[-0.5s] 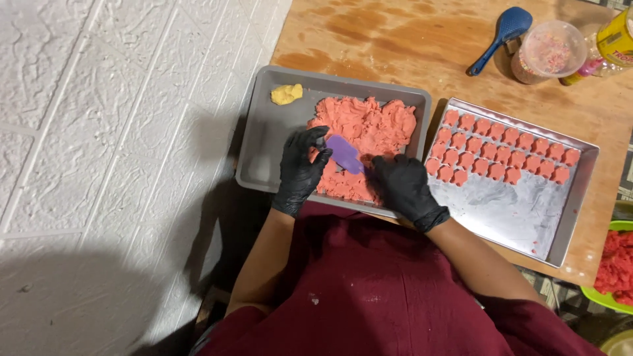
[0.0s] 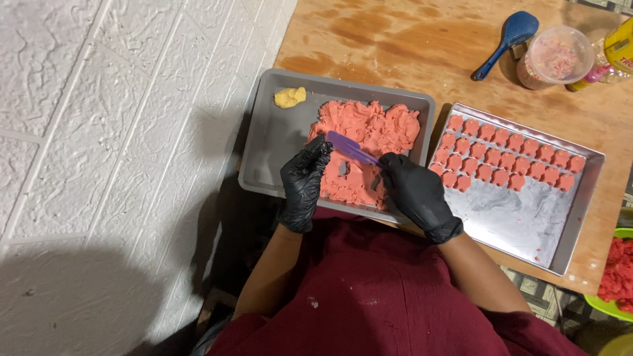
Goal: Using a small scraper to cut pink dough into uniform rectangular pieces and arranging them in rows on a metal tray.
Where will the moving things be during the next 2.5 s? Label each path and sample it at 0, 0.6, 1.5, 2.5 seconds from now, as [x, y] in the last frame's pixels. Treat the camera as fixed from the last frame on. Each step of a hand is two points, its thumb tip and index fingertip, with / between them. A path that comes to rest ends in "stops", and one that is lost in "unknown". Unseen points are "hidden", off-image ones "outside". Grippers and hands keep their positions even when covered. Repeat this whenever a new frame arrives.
purple plastic scraper: [356, 152] [359, 163] [373, 155] [354, 141]
small metal dough cutter: [325, 148] [333, 145] [321, 140] [344, 164]
left hand: [329, 157]/[320, 140] [339, 151]/[330, 136] [329, 148]/[318, 138] [346, 165]/[348, 151]
right hand: [388, 177]/[386, 148] [400, 197]/[392, 169] [404, 197]/[394, 161] [362, 173]/[347, 158]

